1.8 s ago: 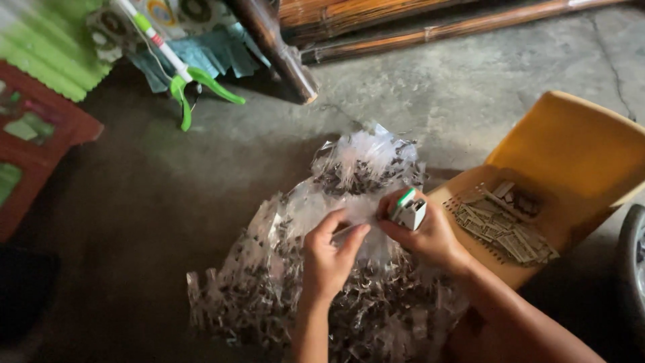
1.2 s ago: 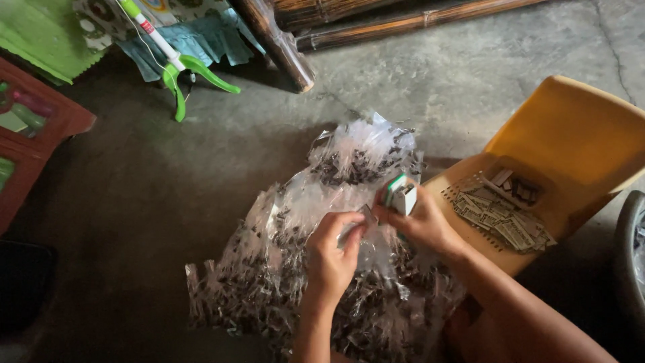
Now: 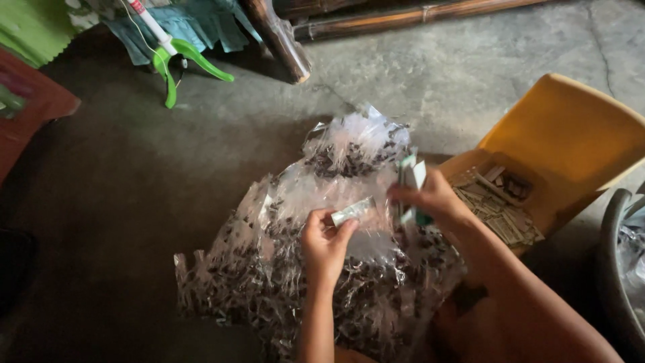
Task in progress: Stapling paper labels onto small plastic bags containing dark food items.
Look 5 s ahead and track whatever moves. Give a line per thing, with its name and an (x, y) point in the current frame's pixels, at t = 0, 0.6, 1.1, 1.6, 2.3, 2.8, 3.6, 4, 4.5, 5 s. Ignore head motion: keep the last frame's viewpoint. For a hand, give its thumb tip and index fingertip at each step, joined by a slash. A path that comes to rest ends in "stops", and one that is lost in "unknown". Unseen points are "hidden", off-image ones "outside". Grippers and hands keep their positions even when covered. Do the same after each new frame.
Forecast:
green and white stapler: (411, 185) (374, 202) (382, 195) (389, 202) (448, 160) (550, 224) outside (556, 240) (487, 224) (435, 173)
labelled bunch of small plastic bags: (361, 217) (362, 226) (360, 213) (359, 219) (414, 213) (527, 234) outside hidden hidden hidden
labelled bunch of small plastic bags: hidden hidden hidden hidden hidden hidden hidden (511, 235) (454, 234) (403, 192)
left hand: (353, 218)/(344, 213) (341, 215)/(339, 211) (365, 222)/(338, 193) (328, 215)/(300, 175) (416, 247)/(411, 238) (394, 272)/(392, 258) (498, 218)/(486, 204) (502, 223)/(508, 213) (360, 199)/(355, 209) (355, 187)/(349, 194)
right hand: (391, 190)/(393, 186) (377, 202)/(376, 201) (374, 213)/(374, 199) (377, 215)/(377, 206) (442, 178)/(453, 163) unknown

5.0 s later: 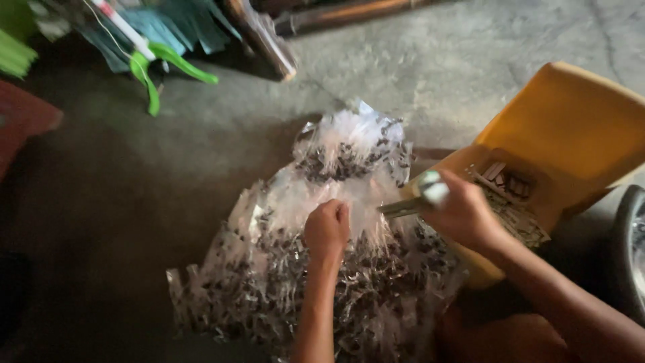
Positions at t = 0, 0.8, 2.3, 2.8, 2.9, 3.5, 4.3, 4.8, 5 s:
green and white stapler: (431, 189) (424, 203) (479, 154) (440, 169) (414, 181) (405, 204) (405, 196) (448, 173) (476, 157)
labelled bunch of small plastic bags: (397, 210) (380, 227) (423, 161) (403, 184) (387, 200) (360, 229) (395, 252) (389, 196) (410, 176)
left hand: (346, 204)/(341, 211) (384, 244)/(382, 233) (366, 187)/(363, 193) (350, 205)/(348, 209) (344, 199)/(340, 203) (347, 238)/(326, 218) (386, 239)/(381, 238) (377, 188)/(378, 191) (365, 172)/(367, 173)
right hand: (420, 205)/(419, 186) (399, 232)/(400, 210) (446, 169)/(456, 152) (423, 186)/(426, 169) (404, 195)/(404, 182) (386, 227)/(387, 214) (392, 187)/(397, 195) (423, 186)/(424, 169) (440, 175)/(447, 163)

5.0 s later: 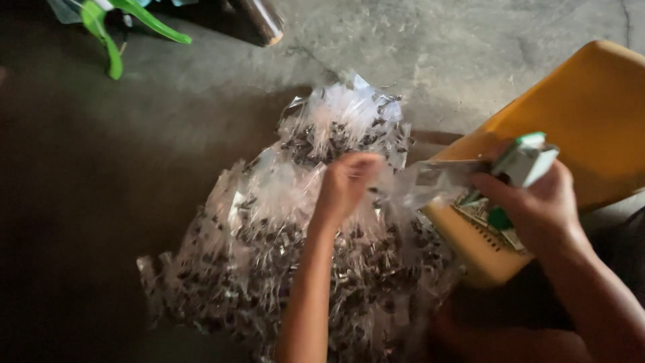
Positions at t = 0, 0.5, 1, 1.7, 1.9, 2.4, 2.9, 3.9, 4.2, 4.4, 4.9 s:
green and white stapler: (522, 166) (518, 167) (511, 170) (428, 196) (447, 211) (454, 221) (430, 206) (409, 193) (456, 178) (423, 193) (406, 192)
labelled bunch of small plastic bags: (433, 182) (440, 178) (436, 180) (375, 210) (377, 230) (382, 267) (406, 272) (413, 262) (388, 230) (376, 215) (371, 218)
left hand: (375, 170)/(377, 171) (339, 202)/(333, 202) (341, 205)/(339, 214) (402, 278)/(387, 271) (386, 284)/(357, 250) (404, 294)/(400, 275) (399, 253)/(393, 249) (409, 252)/(398, 250) (368, 231)/(357, 235) (362, 215)/(352, 218) (391, 233)/(369, 205)
right hand: (473, 184)/(482, 169) (479, 178)/(489, 159) (471, 184)/(482, 170) (399, 210)/(411, 192) (409, 226)/(421, 207) (413, 252)/(414, 227) (421, 195)/(420, 193) (390, 179)/(395, 192) (428, 180)/(427, 174) (400, 216)/(403, 204) (387, 205)/(397, 189)

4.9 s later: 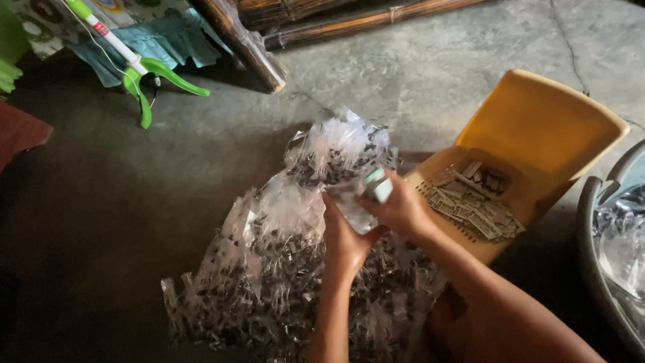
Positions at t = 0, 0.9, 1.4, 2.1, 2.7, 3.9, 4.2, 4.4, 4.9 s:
green and white stapler: (377, 186) (364, 204) (365, 197) (364, 201) (357, 210) (383, 164) outside outside outside
labelled bunch of small plastic bags: (351, 207) (348, 216) (346, 221) (351, 240) (349, 233) (365, 219) (632, 96) outside outside
left hand: (365, 214)/(347, 194) (351, 220)/(340, 198) (330, 227)/(334, 221) (343, 232)/(336, 212) (363, 238)/(333, 217) (354, 275)/(353, 268) unknown
right hand: (363, 197)/(370, 185) (356, 215)/(355, 200) (359, 208)/(362, 198) (361, 216)/(360, 200) (355, 231)/(352, 215) (395, 179)/(393, 163) outside unknown

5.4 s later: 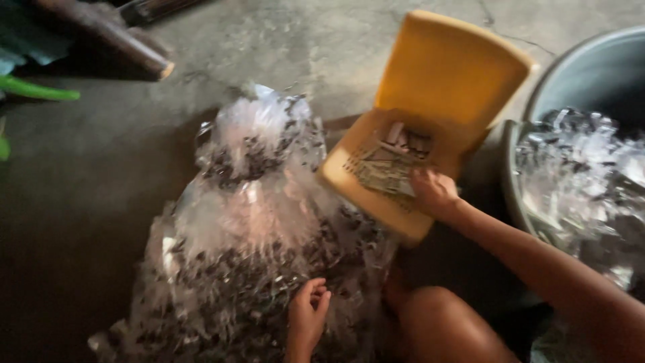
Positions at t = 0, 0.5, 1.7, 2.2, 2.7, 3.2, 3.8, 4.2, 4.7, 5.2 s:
green and white stapler: (408, 184) (342, 184) (310, 182) (292, 223) (299, 230) (294, 220) (298, 218) (315, 185) (325, 164) (334, 147)
labelled bunch of small plastic bags: hidden (326, 222) (289, 212) (237, 277) (264, 297) (247, 264) (256, 279) (278, 257) (278, 218) (297, 177)
left hand: (328, 292)/(323, 282) (331, 230)/(318, 208) (260, 208)/(262, 213) (192, 281)/(196, 265) (224, 257)/(220, 247) (233, 294)/(203, 278) (267, 278)/(260, 268) (281, 250)/(270, 247) (280, 216)/(271, 217) (262, 205)/(248, 208)
right hand: (419, 199)/(415, 179) (331, 206)/(337, 186) (304, 198)/(301, 184) (269, 260)/(270, 232) (285, 279)/(280, 253) (274, 253)/(276, 233) (276, 259)/(275, 232) (295, 180)/(292, 182) (299, 180)/(306, 169) (313, 170)/(317, 149)

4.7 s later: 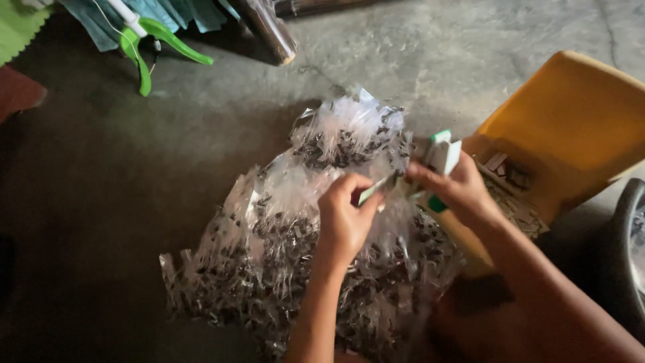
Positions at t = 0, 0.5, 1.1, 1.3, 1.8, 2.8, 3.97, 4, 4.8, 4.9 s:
green and white stapler: (440, 159) (446, 149) (393, 181) (395, 184) (422, 187) (457, 157) (395, 183) (393, 184) (409, 181) (410, 181)
labelled bunch of small plastic bags: (383, 197) (402, 168) (368, 202) (361, 203) (376, 229) (393, 184) (365, 201) (364, 201) (372, 216) (370, 212)
left hand: (387, 195)/(380, 193) (339, 194)/(327, 194) (326, 194)/(323, 193) (351, 223)/(343, 219) (364, 228)/(367, 220) (384, 179)/(384, 178) (342, 177)/(331, 184) (344, 179)/(334, 187) (366, 206)/(369, 204) (374, 219)/(374, 208)
right hand: (414, 167)/(417, 162) (419, 166)/(428, 148) (388, 191)/(384, 178) (385, 200)/(388, 184) (395, 220)/(396, 200) (425, 167)/(430, 153) (386, 199)/(388, 184) (382, 200)/(386, 184) (383, 205)/(384, 182) (385, 205)/(386, 185)

